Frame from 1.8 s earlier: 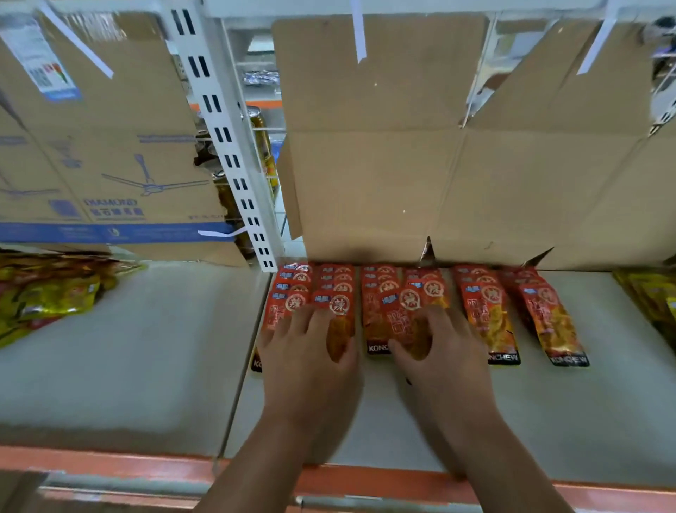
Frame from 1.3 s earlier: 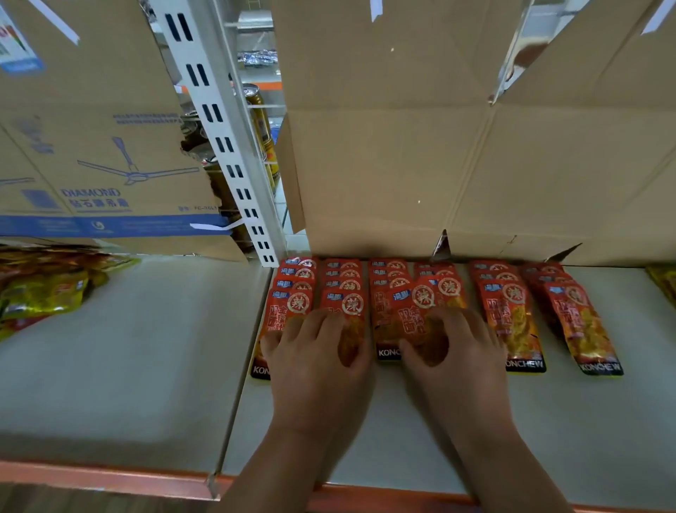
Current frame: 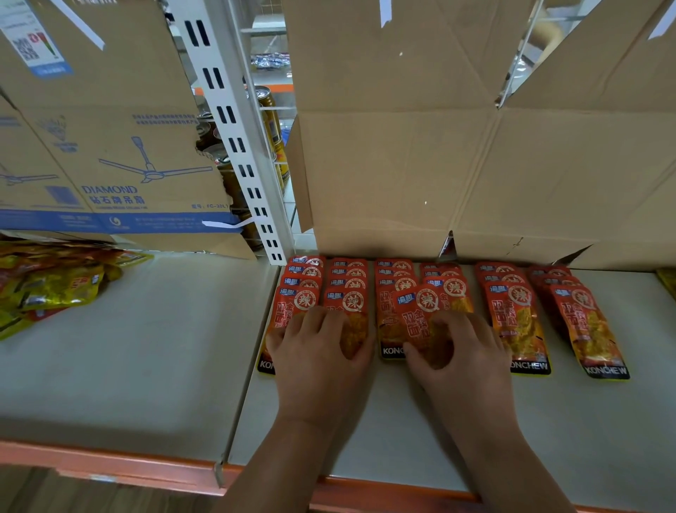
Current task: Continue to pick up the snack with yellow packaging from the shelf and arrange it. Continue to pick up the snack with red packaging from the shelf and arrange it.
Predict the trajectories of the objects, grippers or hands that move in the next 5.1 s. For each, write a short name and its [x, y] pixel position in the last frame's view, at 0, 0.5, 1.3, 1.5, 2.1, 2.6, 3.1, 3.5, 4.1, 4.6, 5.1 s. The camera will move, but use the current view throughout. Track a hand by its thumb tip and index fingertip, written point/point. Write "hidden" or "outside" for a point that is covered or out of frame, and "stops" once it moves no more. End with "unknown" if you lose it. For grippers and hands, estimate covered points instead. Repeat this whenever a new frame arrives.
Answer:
red Konchew snack packet: [424, 325] [424, 325] [407, 330] [408, 322] [404, 323] [403, 324] [402, 325] [403, 329] stops
left hand: [374, 333]/[346, 326] [373, 333]/[344, 322] [317, 343]/[306, 319] [316, 344]/[308, 323] [315, 341]/[307, 325] [315, 341]/[307, 325] [314, 341]/[306, 327] [313, 341]/[305, 323] [180, 337]/[164, 303] outside outside
right hand: [404, 349]/[433, 322] [404, 349]/[433, 322] [381, 344]/[416, 323] [377, 326]/[420, 307] [373, 322]/[416, 306] [372, 326]/[412, 314] [375, 324]/[416, 310] [381, 320]/[410, 309] [257, 314]/[271, 294] outside outside

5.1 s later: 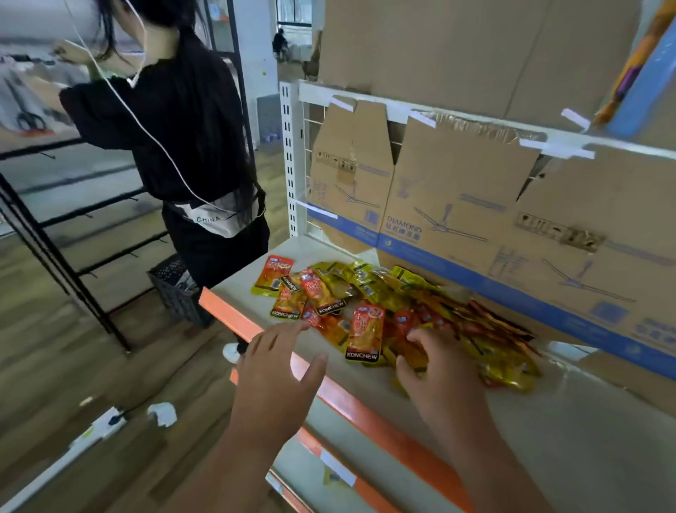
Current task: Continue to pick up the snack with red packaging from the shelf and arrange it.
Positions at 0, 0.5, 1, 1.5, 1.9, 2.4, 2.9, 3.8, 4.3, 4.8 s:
red Konchew snack packet: [289, 299] [289, 299] [294, 314] [291, 319] [291, 323] [319, 306] [317, 311] [504, 410] outside outside
red Konchew snack packet: [365, 333] [365, 333] [364, 323] [366, 319] [369, 325] [368, 333] [368, 331] [604, 497] outside outside
left hand: [320, 353]/[310, 323] [311, 307]/[301, 295] [288, 325]/[304, 303] [277, 329]/[295, 310] [279, 333]/[293, 315] [308, 324]/[318, 293] [309, 325]/[313, 303] [480, 440]/[491, 402] outside outside
right hand: [400, 362]/[406, 342] [342, 343]/[360, 318] [342, 329]/[365, 313] [361, 328]/[370, 318] [366, 340]/[367, 331] [349, 343]/[366, 337] [349, 345]/[366, 337] [562, 501]/outside outside outside

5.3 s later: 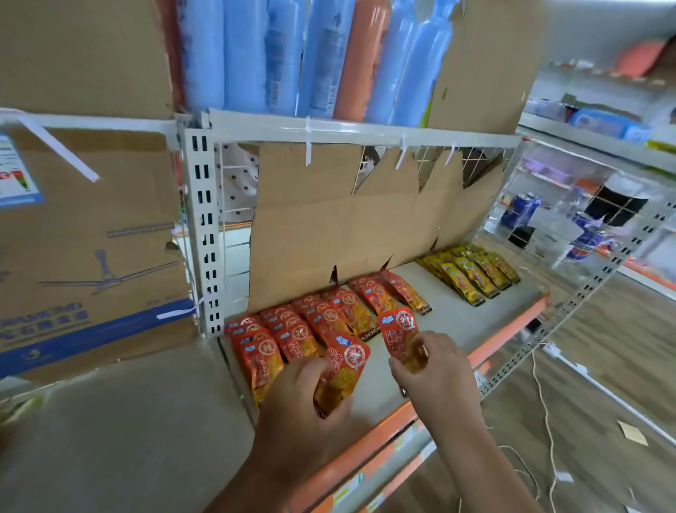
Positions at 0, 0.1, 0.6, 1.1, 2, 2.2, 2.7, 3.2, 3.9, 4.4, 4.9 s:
red Konchew snack packet: [340, 372] [349, 371] [357, 367] [352, 368] [353, 370] [351, 371] [352, 369] [371, 357] [410, 313] [393, 304] [395, 309]
red Konchew snack packet: [402, 341] [404, 337] [380, 322] [365, 318] [361, 320] [361, 320] stops
left hand: [349, 401]/[334, 368] [361, 397]/[344, 368] [375, 390]/[353, 365] [374, 382]/[341, 371] [373, 385]/[339, 372] [372, 385]/[338, 372] [373, 381]/[339, 371] [379, 406]/[365, 377] [370, 397]/[354, 376] [361, 401]/[348, 383] [365, 398]/[347, 388]
right hand: [391, 359]/[410, 355] [393, 353]/[412, 349] [374, 331]/[383, 309] [361, 322]/[366, 298] [353, 324]/[360, 305] [354, 324]/[359, 305] [377, 348]/[381, 353] [371, 374]/[367, 352] [404, 326]/[416, 302] [389, 315]/[394, 304] [388, 316]/[391, 305]

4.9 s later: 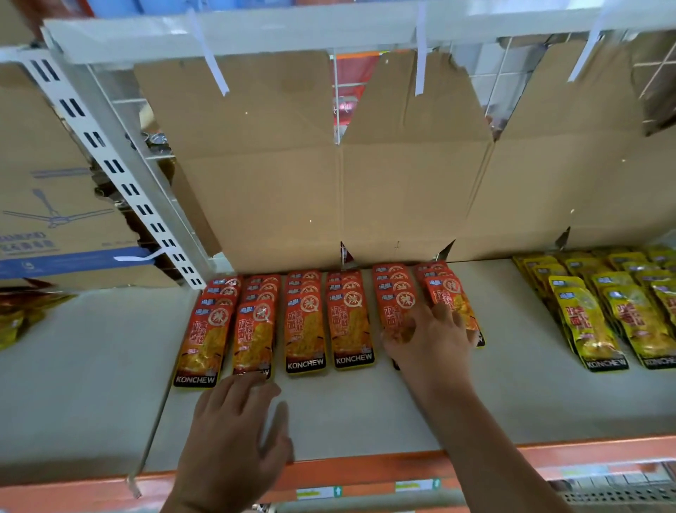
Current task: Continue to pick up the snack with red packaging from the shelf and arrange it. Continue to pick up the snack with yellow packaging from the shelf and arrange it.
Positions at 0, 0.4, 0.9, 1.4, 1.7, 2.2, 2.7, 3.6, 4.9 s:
left hand: [283, 423]/[277, 398] [283, 425]/[276, 399] [283, 427]/[277, 399] [280, 425]/[276, 399] [283, 421]/[276, 392] [233, 413]/[214, 368] outside outside outside
right hand: [380, 330]/[408, 315] [380, 327]/[411, 312] [379, 331]/[412, 306] [417, 311]/[435, 306] [410, 329]/[416, 319] [281, 395]/[293, 348] outside outside outside

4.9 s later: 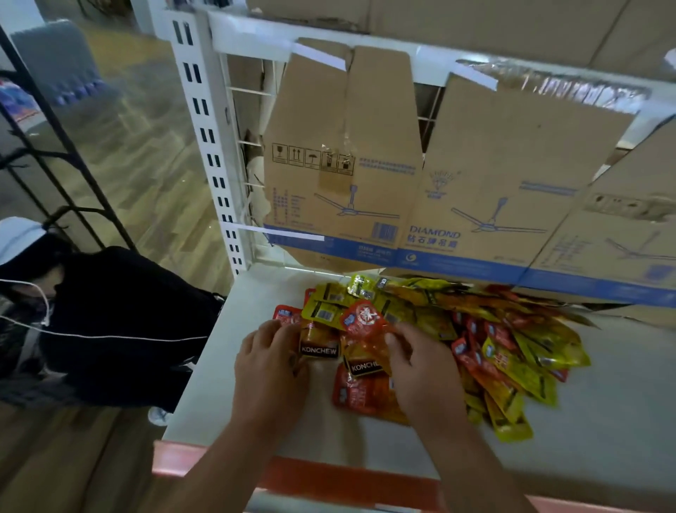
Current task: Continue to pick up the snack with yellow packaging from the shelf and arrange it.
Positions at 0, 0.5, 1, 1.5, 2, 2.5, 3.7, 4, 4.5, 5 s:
red and yellow snack packet: [283, 333] [287, 362] [309, 385] [384, 383] [391, 379] [413, 392] [470, 404] outside outside outside
red Konchew snack packet: [372, 334] [427, 371] [421, 367] [424, 372] [422, 372] [449, 389] [540, 408] outside outside outside
left hand: [297, 372]/[298, 333] [302, 385]/[286, 346] [339, 380]/[305, 366] [401, 399]/[373, 358] [409, 392]/[376, 357] [418, 403]/[407, 367] [468, 430]/[460, 386] [674, 466]/outside outside outside
right hand: [389, 334]/[384, 337] [445, 364]/[445, 356] [419, 391]/[430, 374] [424, 392]/[428, 345] [419, 394]/[423, 349] [436, 414]/[446, 389] [531, 442]/[541, 408] outside outside outside

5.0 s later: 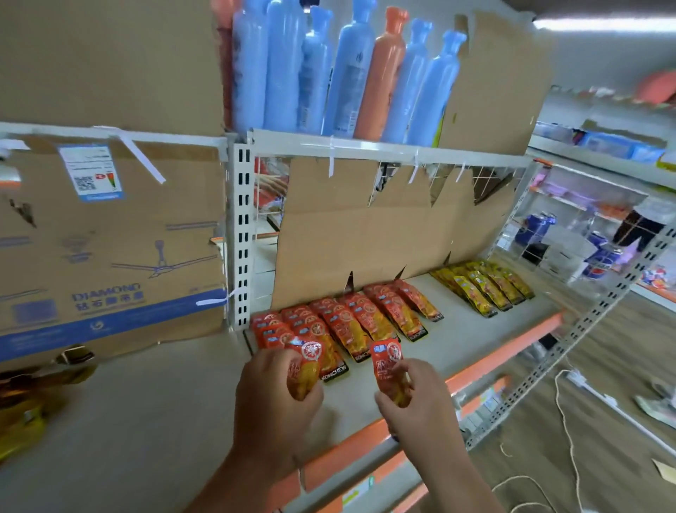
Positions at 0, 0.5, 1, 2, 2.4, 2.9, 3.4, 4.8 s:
red and yellow snack packet: [303, 368] [308, 364] [343, 364] [395, 337] [426, 330] [422, 329] [423, 328] [299, 363]
red Konchew snack packet: [391, 372] [359, 347] [398, 335] [428, 312] [443, 298] [434, 299] stops
left hand: [319, 386]/[302, 363] [325, 373]/[305, 363] [363, 370]/[340, 363] [409, 346]/[392, 334] [439, 337]/[421, 328] [435, 339]/[418, 329] [438, 336]/[420, 326] [314, 366]/[296, 365]
right hand: [378, 397]/[388, 377] [344, 369]/[355, 345] [378, 358]/[381, 331] [414, 332]/[420, 314] [432, 315]/[436, 302] [421, 314]/[424, 301] [420, 317]/[424, 301] [354, 349]/[354, 338]

